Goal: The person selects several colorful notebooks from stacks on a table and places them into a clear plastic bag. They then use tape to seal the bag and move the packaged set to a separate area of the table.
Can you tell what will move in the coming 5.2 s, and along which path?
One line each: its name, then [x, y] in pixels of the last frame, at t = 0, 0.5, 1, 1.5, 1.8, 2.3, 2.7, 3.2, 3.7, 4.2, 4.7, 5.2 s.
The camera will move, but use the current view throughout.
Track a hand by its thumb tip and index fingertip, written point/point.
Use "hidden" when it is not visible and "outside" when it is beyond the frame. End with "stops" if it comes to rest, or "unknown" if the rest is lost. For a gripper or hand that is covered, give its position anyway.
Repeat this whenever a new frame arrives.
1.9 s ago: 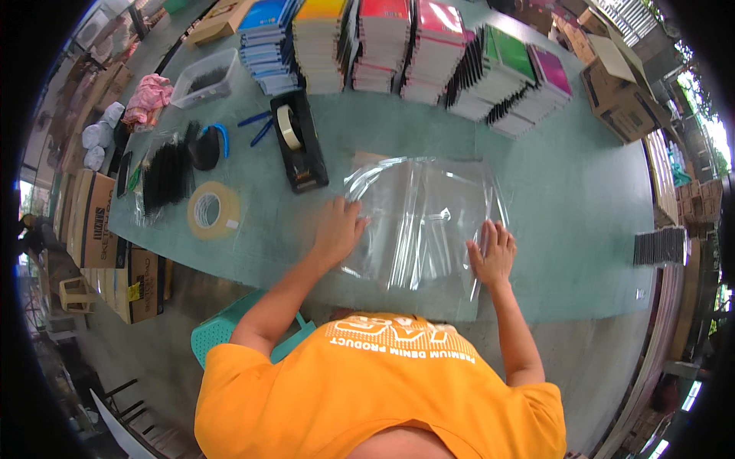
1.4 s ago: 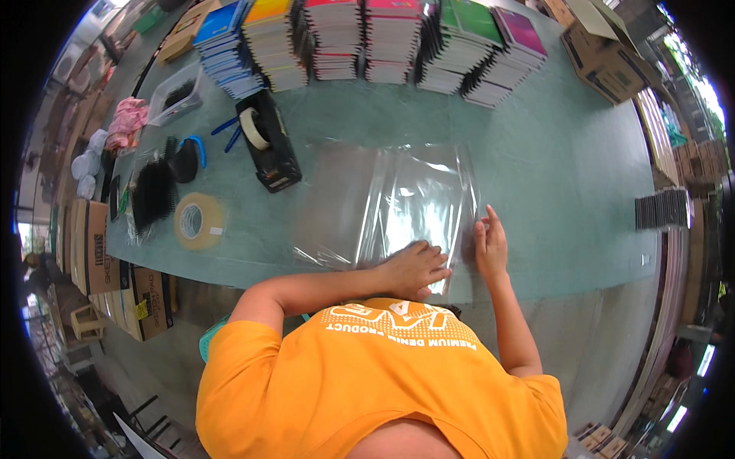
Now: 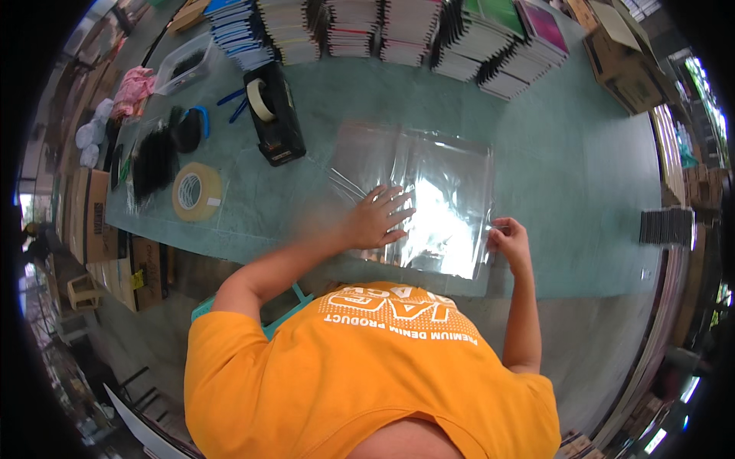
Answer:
blue spiral notebook: [225, 5] outside [284, 23] [296, 15] [296, 56] [308, 69] [326, 79] [365, 77] [401, 79] [457, 125] hidden hidden
yellow spiral notebook: outside outside outside [338, 45] [338, 70] [346, 117] [341, 90] [375, 89] hidden hidden hidden hidden
yellow spiral notebook: hidden hidden hidden outside outside [343, 74] [347, 83] [396, 70] [428, 78] [481, 120] [519, 157] [518, 157]
red spiral notebook: outside outside outside outside outside outside [385, 94] [414, 115] [409, 121] [451, 167] hidden hidden
red spiral notebook: hidden hidden hidden hidden hidden hidden outside outside [434, 131] [462, 164] [488, 205] [505, 194]
pink spiral notebook: outside outside outside outside outside outside outside outside outside [482, 191] [506, 247] [524, 234]
green spiral notebook: [494, 11] [494, 11] [494, 11] [494, 11] [494, 11] [494, 11] [494, 11] [494, 11] [494, 11] [508, 9] [513, 207] [548, 220]
green spiral notebook: hidden hidden hidden hidden hidden hidden hidden hidden hidden hidden [497, 7] [537, 188]
left hand: [402, 236]/[412, 213] [237, 20]/[237, 0] [301, 47]/[294, 25] [326, 51]/[318, 34] outside outside [354, 30]/[383, 30] outside outside [502, 16]/[510, 12] [497, 33]/[508, 22] [535, 130]/[550, 137]
right hand: [494, 231]/[497, 221] [414, 451]/outside [319, 34]/[307, 42] [353, 47]/[337, 51] [352, 68]/[340, 68] [362, 79]/[352, 80] [413, 65]/[370, 75] [430, 99]/[415, 91] [464, 103]/[438, 103] [505, 158]/[486, 149] [528, 190]/[512, 183] [549, 176]/[529, 166]

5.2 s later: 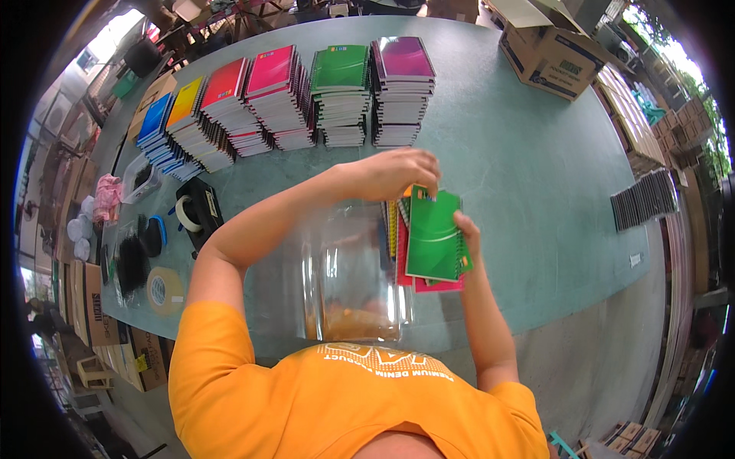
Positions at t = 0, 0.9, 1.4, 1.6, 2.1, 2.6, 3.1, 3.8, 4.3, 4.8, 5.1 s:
red spiral notebook: [402, 252] [421, 266] hidden hidden hidden hidden hidden hidden hidden hidden hidden
pink spiral notebook: [436, 285] [443, 289] [423, 308] [431, 309] [403, 334] hidden hidden hidden hidden hidden hidden
green spiral notebook: [463, 262] [422, 240] hidden hidden hidden hidden hidden hidden hidden hidden hidden
green spiral notebook: [434, 235] [451, 257] [434, 274] [440, 268] [390, 331] hidden hidden hidden hidden hidden hidden
purple spiral notebook: [404, 57] [453, 211] [403, 263] [414, 260] [369, 317] hidden hidden hidden hidden hidden hidden
purple spiral notebook: hidden [400, 59] [397, 61] [444, 81] [366, 307] hidden hidden hidden hidden hidden hidden
bundle of spiral notebooks: hidden hidden hidden hidden hidden [303, 273] [313, 287] [320, 294] [314, 290] [321, 292] [339, 291]
left hand: [411, 176]/[429, 178] [416, 198]/[423, 201] [405, 79]/[411, 69] [425, 96]/[436, 85] [341, 309]/[348, 289] [312, 307]/[281, 256] [323, 315]/[293, 265] [322, 311]/[301, 277] [317, 314]/[294, 266] [321, 311]/[305, 274] [328, 308]/[315, 272]
right hand: [451, 216]/[425, 214] [460, 204]/[432, 199] [420, 237]/[402, 236] [437, 220]/[407, 226] [378, 256]/[361, 265] [295, 307]/[325, 247] [304, 327]/[318, 252] [308, 317]/[328, 272] [315, 338]/[325, 273] [309, 321]/[331, 269] [330, 306]/[341, 271]

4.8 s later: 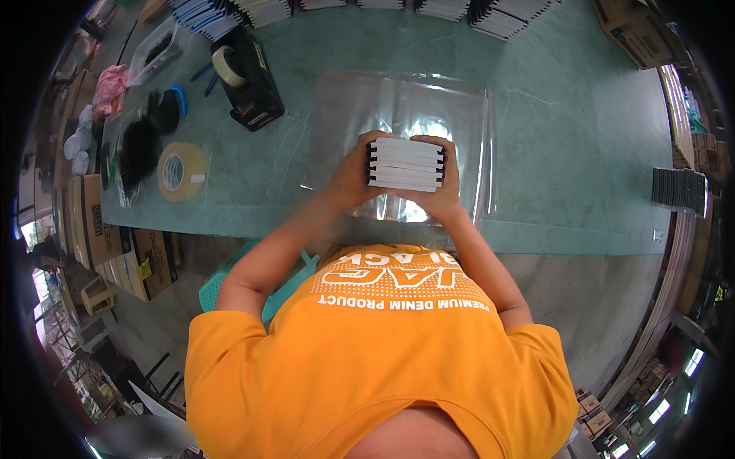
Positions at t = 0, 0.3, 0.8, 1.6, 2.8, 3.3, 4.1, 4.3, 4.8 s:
blue spiral notebook: hidden hidden [405, 128] [406, 129] [401, 138] [404, 144] [399, 147] [400, 146] [394, 143]
bundle of spiral notebooks: [405, 164] [415, 167] [405, 132] [407, 134] [402, 141] [404, 145] [400, 148] stops
left hand: [396, 187]/[388, 139] [398, 186]/[390, 142] [406, 164]/[402, 147] [409, 166]/[402, 149] [379, 110]/[364, 101] [404, 111]/[399, 96] [360, 106]/[364, 94] [347, 106]/[345, 100] [375, 141]/[368, 151]
right hand: [387, 197]/[425, 138] [401, 184]/[421, 145] [424, 128]/[440, 153] [458, 149]/[460, 135] [441, 153]/[449, 163] [399, 162]/[410, 165] [409, 165]/[406, 132] [409, 165]/[404, 124] [399, 162]/[400, 116]

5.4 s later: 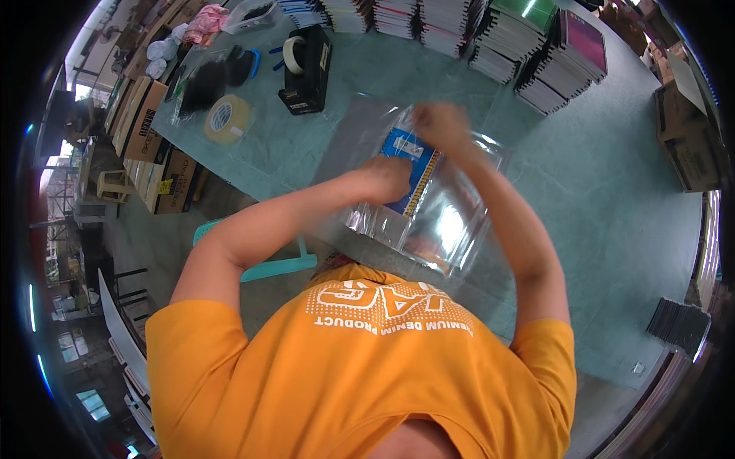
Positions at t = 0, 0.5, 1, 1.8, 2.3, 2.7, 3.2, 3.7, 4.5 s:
clear plastic bag: [408, 176] [402, 173] [410, 179] [403, 175] [418, 154] [410, 154] [407, 157] [401, 159] [405, 153]
bundle of spiral notebooks: [409, 170] [401, 169] [407, 176] [403, 171] [420, 151] [413, 146] stops
left hand: [402, 181]/[396, 173] [339, 112]/[336, 113] [299, 103]/[300, 110] [398, 161]/[389, 134] [409, 187]/[415, 124] [383, 177]/[398, 140] [369, 136]/[374, 135] [407, 154]/[415, 146] [407, 128]/[425, 93]
right hand: [407, 129]/[412, 112] [429, 191]/[420, 172] [420, 184]/[428, 158] [426, 178]/[451, 164] [403, 178]/[443, 145] [428, 199]/[437, 173] [418, 192]/[419, 167] [409, 184]/[407, 170] [410, 180]/[410, 171]

